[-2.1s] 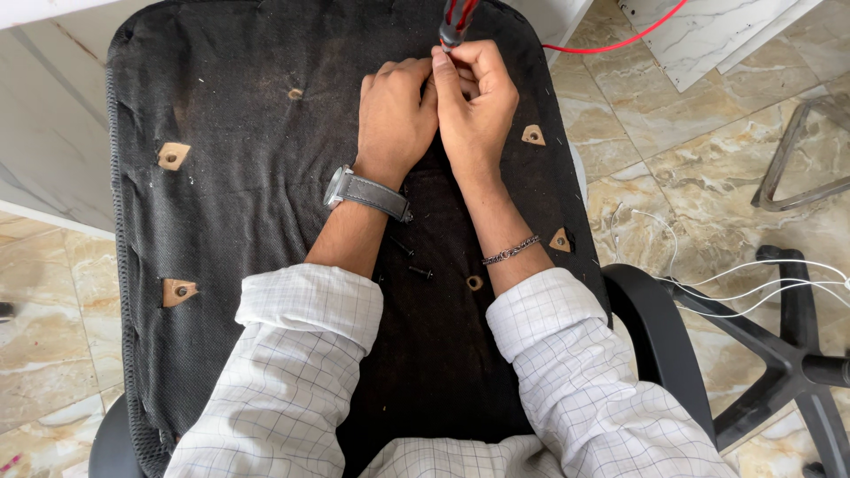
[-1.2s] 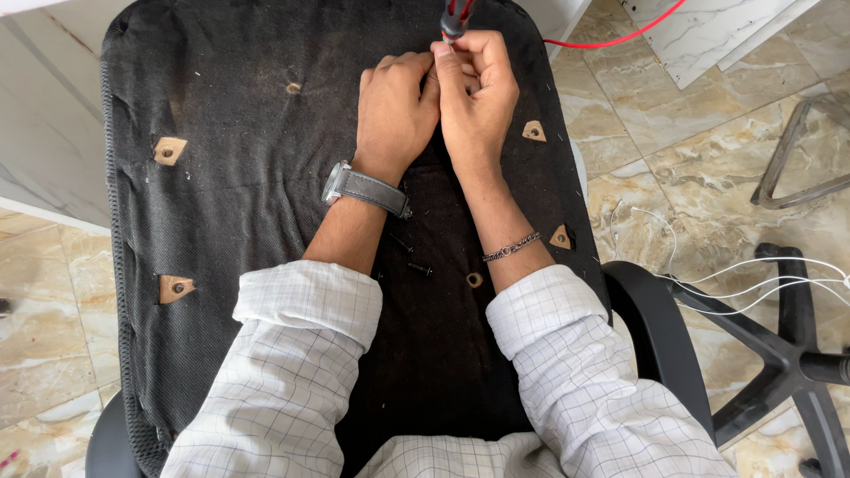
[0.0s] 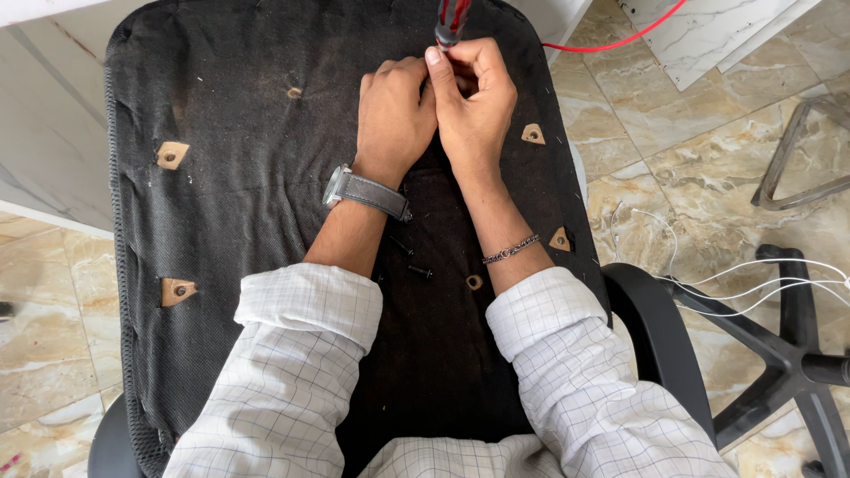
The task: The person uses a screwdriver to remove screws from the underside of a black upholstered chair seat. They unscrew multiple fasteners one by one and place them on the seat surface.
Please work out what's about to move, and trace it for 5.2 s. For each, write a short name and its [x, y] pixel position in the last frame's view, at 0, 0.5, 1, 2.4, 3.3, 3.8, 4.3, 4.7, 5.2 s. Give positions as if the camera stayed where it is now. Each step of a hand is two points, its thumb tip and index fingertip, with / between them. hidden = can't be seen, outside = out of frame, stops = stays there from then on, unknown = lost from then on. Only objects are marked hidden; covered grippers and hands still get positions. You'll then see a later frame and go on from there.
red and black screwdriver: [446, 32] [451, 30] [456, 30] [464, 32] [457, 37] [451, 27] [455, 33] [452, 34] [462, 34]
right hand: [433, 53]/[439, 57] [435, 53]/[442, 45] [441, 51]/[437, 46] [444, 51]/[437, 51] [439, 53]/[439, 53] [440, 53]/[434, 39] [444, 54]/[435, 54] stops

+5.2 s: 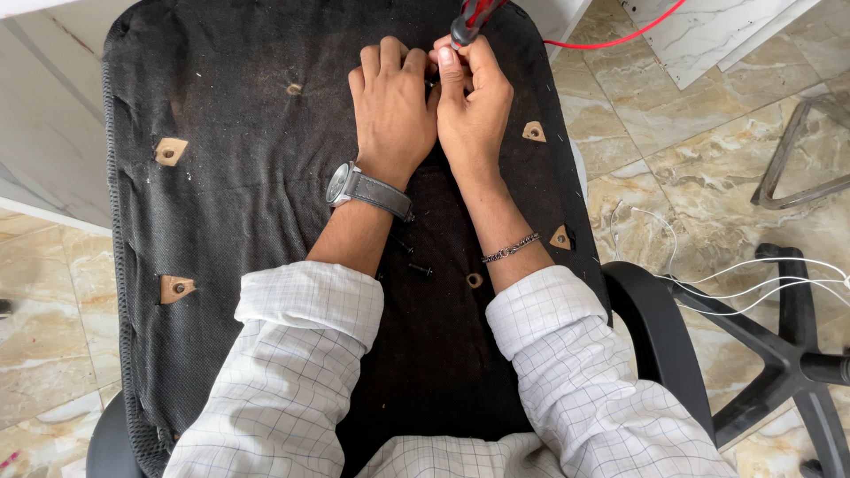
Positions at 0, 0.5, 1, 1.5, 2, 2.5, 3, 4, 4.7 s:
red and black screwdriver: [464, 29] [470, 32] [484, 28] [490, 30] [497, 26] [496, 26] stops
right hand: [441, 49]/[436, 51] [446, 47]/[442, 45] [456, 46]/[450, 46] [462, 45]/[458, 44] stops

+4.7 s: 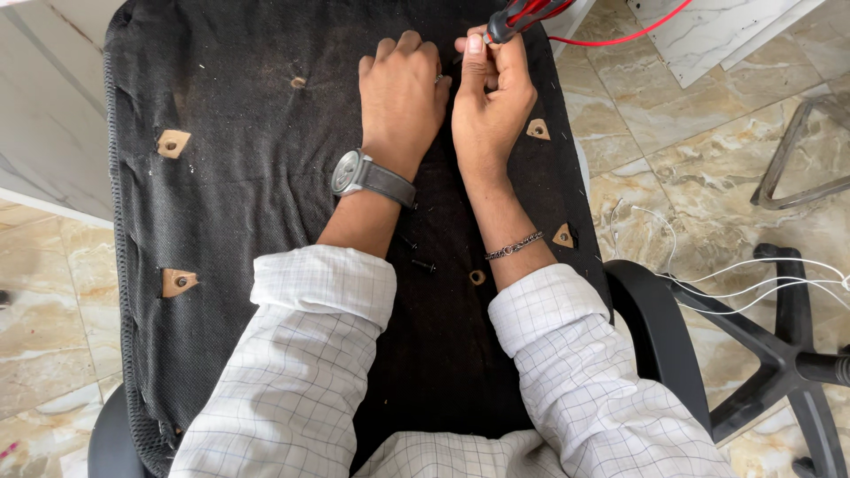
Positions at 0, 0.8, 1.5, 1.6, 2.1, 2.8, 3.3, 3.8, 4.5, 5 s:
red and black screwdriver: [501, 25] [505, 27] [502, 29] [503, 29] [501, 28] [477, 23] [481, 26] [472, 25] [463, 14] [483, 21]
left hand: [441, 82]/[427, 74] [434, 89]/[439, 77] [449, 74]/[430, 69] [453, 79]/[431, 70] [452, 82]/[440, 72] [448, 77]/[443, 70] [450, 78]/[441, 69] [450, 74]/[439, 72] [444, 72]/[438, 72] [449, 77]/[436, 59]
right hand: [472, 36]/[466, 40] [475, 39]/[470, 36] [473, 42]/[467, 39] [472, 43]/[468, 39] [472, 42]/[465, 41] [453, 42]/[452, 47] [452, 45]/[452, 48] [450, 46]/[448, 52] [441, 47]/[444, 46] [448, 48]/[453, 48]

